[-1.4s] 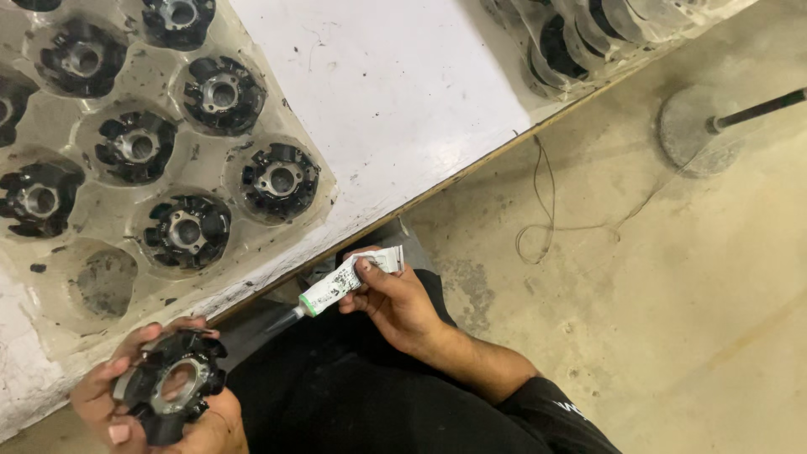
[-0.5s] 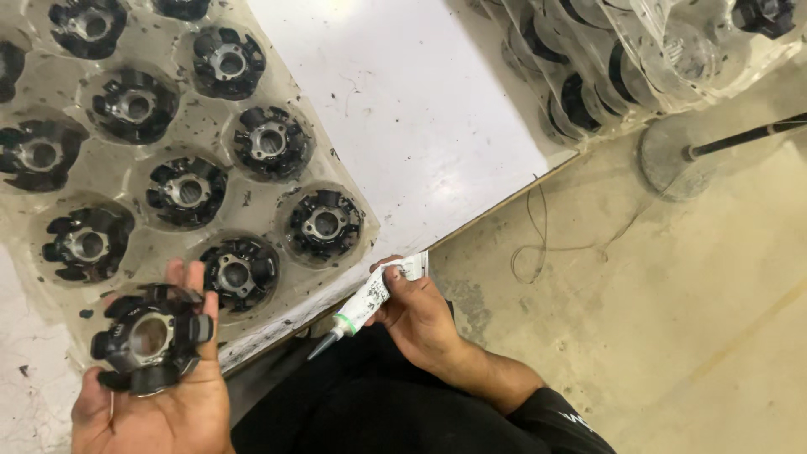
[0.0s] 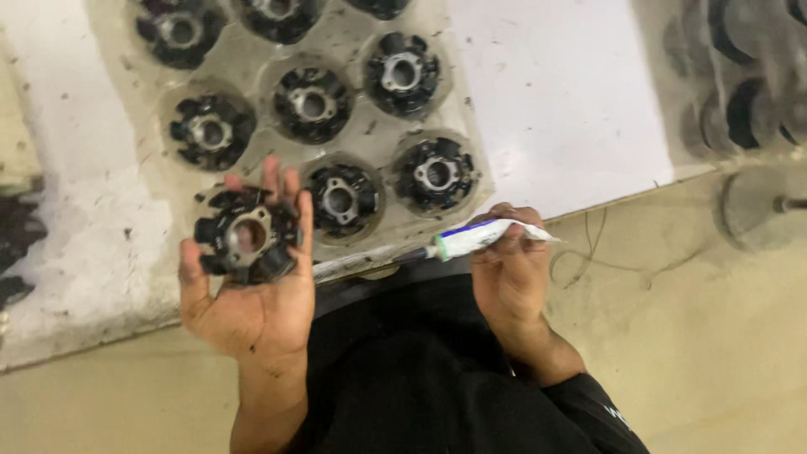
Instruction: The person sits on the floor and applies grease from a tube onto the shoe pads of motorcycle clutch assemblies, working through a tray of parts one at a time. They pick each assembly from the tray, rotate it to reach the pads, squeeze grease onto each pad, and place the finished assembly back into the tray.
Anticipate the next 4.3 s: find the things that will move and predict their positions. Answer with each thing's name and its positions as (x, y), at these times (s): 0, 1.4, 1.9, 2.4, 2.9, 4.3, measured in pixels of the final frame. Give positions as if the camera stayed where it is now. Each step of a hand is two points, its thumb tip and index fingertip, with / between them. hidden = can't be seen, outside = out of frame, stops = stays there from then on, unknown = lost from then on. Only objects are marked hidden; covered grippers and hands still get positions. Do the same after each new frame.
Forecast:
white and blue grease tube: (479, 236) (457, 307) (462, 308) (459, 312) (470, 283) (486, 262)
black round clutch assembly: (248, 235) (307, 266) (304, 262) (309, 268) (318, 261) (305, 266)
left hand: (182, 244)/(232, 174) (308, 289)/(317, 231) (301, 284)/(314, 232) (259, 278)/(294, 226) (273, 263)/(310, 211) (258, 264)/(300, 221)
right hand: (515, 230)/(507, 222) (483, 350)/(536, 350) (489, 353)/(541, 358) (494, 353)/(544, 357) (508, 328)/(544, 321) (526, 266)/(561, 252)

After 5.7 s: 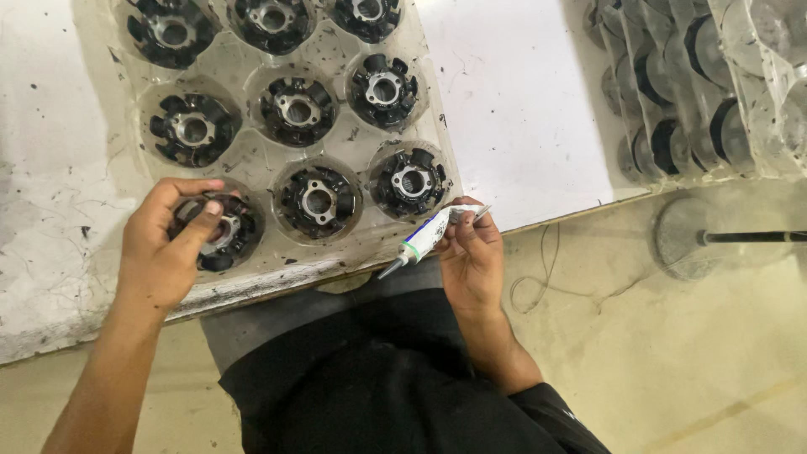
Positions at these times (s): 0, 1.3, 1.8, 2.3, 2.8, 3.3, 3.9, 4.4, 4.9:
white and blue grease tube: (430, 232) (419, 221) (399, 244) (396, 226) (283, 206) (262, 235) (263, 266) (273, 290) (286, 297)
dark stained work glove: hidden hidden hidden outside (169, 211) (155, 238) (168, 262) (189, 278) (203, 279)
right hand: (469, 214)/(458, 203) (458, 204)/(445, 183) (436, 221)/(422, 206) (436, 208)/(427, 188) (321, 198)/(333, 186) (292, 228)/(309, 216) (293, 255)/(310, 242) (314, 295)/(319, 292) (311, 304)/(310, 300)

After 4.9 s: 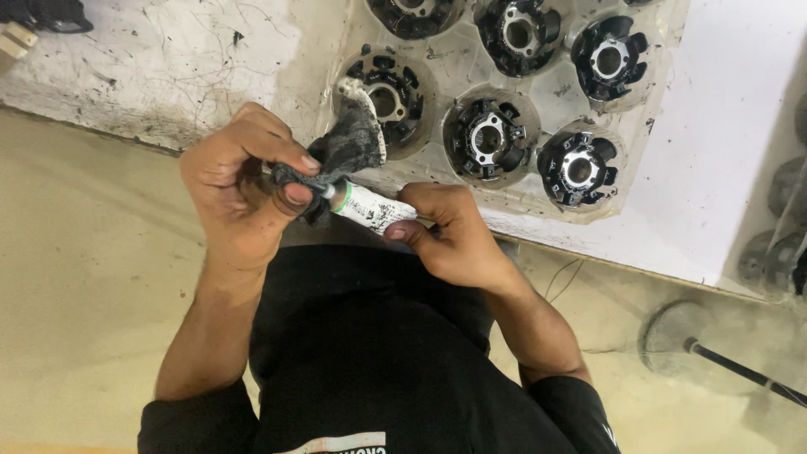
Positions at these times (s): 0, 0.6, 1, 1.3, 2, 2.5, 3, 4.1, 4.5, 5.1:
white and blue grease tube: (372, 209) (367, 216) (359, 247) (361, 235) (373, 218) (374, 219) (416, 189) (446, 201) (571, 187) (568, 186)
dark stained work glove: (338, 151) (338, 165) (344, 188) (349, 181) (356, 169) (356, 169) (364, 181) (364, 185) (281, 82) outside
left hand: (309, 194)/(302, 173) (314, 197)/(307, 181) (293, 218)/(301, 197) (301, 210)/(306, 188) (329, 195)/(322, 178) (327, 201)/(321, 183) (362, 237)/(342, 211) (381, 240)/(369, 243) (274, 92)/(212, 76) outside
right hand: (392, 230)/(394, 225) (379, 242)/(379, 245) (387, 268)/(388, 264) (377, 248)/(396, 261) (373, 242)/(377, 248) (376, 247)/(376, 247) (453, 183)/(442, 168) (476, 191)/(488, 178) (595, 193)/(617, 185) (597, 204)/(609, 189)

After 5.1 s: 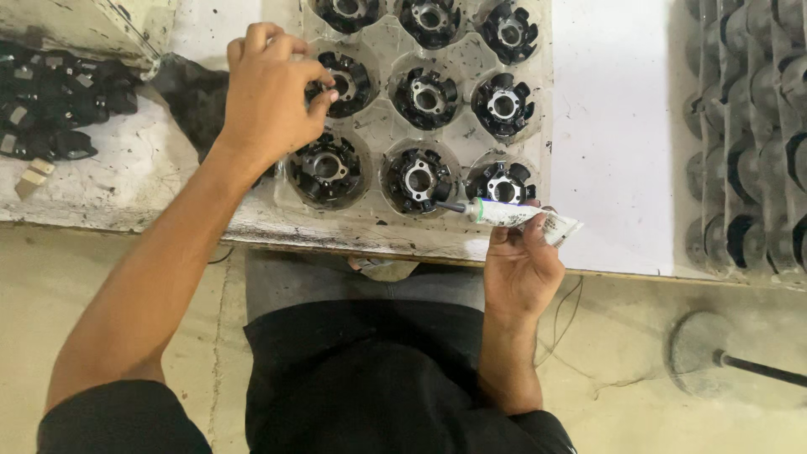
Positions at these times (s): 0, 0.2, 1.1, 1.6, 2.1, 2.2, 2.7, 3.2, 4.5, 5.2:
white and blue grease tube: (512, 214) (511, 219) (493, 225) (505, 226) (507, 219) (508, 219) (497, 251) (478, 253) (451, 298) (453, 300)
black round clutch assembly: (340, 84) (340, 84) (340, 84) (340, 84) (339, 93) (337, 101) (233, 165) (209, 176) (325, 235) (332, 237)
right hand: (541, 224)/(546, 210) (542, 226)/(546, 212) (525, 227)/(530, 214) (532, 231)/(535, 216) (533, 226)/(542, 212) (537, 228)/(548, 216) (531, 258)/(553, 251) (516, 264)/(538, 260) (472, 324)/(514, 337) (480, 323)/(516, 345)

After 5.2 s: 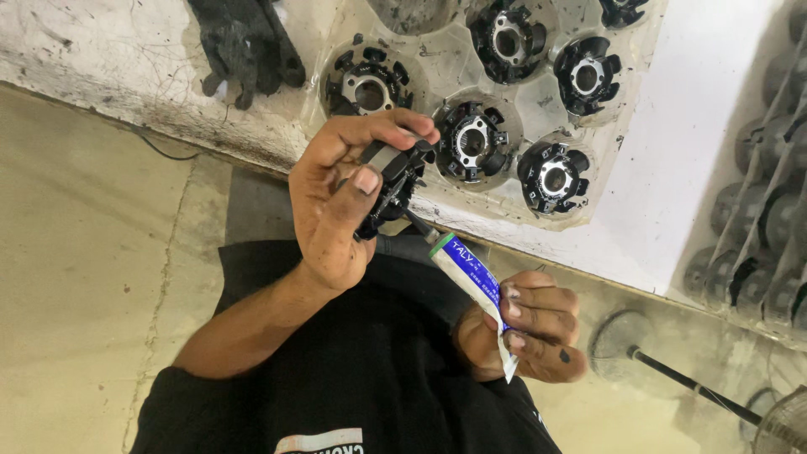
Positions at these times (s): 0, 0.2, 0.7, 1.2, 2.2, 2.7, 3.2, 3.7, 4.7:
white and blue grease tube: (470, 276) (474, 276) (503, 262) (473, 277) (507, 262) (464, 233) (450, 230) (467, 254) (464, 232)
black round clutch assembly: (388, 184) (376, 180) (380, 177) (383, 183) outside outside stops
black round clutch assembly: (507, 43) (507, 43) (507, 43) (507, 43) (507, 43) (507, 43) (507, 43) (507, 43) (466, 68)
left hand: (367, 173)/(397, 153) (330, 166)/(377, 142) (327, 156)/(381, 128) (334, 157)/(385, 136) outside (425, 47)/(429, 22) (436, 58)/(430, 31) (452, 81)/(448, 49) (443, 91)/(419, 53)
right hand: (497, 308)/(526, 337) (506, 308)/(534, 337) (532, 302)/(552, 314) (498, 311)/(521, 340) (526, 285)/(555, 304) (505, 241)/(516, 231) (496, 236)/(493, 223) (511, 254)/(510, 246) (501, 232)/(501, 225)

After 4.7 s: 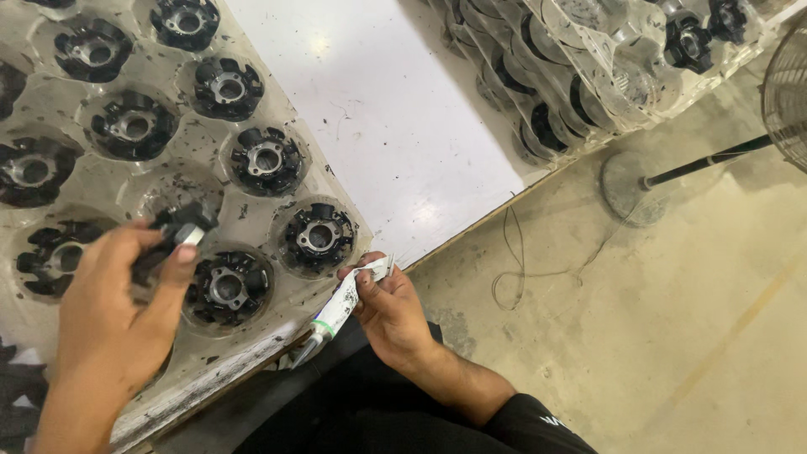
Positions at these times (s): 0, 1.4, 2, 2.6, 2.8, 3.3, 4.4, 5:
white and blue grease tube: (340, 303) (337, 314) (332, 315) (335, 311) (337, 312) (335, 307) (459, 297) (434, 294)
black round clutch assembly: (173, 240) (159, 346) (174, 355) (177, 370) (179, 370) (186, 365) (188, 398) (190, 401)
left hand: (191, 258)/(163, 247) (97, 378)/(131, 300) (127, 388)/(143, 319) (102, 392)/(135, 350) (110, 394)/(140, 353) (124, 384)/(151, 340) (124, 430)/(147, 397) (138, 426)/(159, 405)
right hand: (364, 274)/(363, 267) (360, 318)/(393, 303) (354, 318)/(388, 304) (359, 311)/(394, 296) (359, 314)/(394, 297) (359, 314)/(393, 299) (493, 345)/(518, 343) (471, 345)/(502, 339)

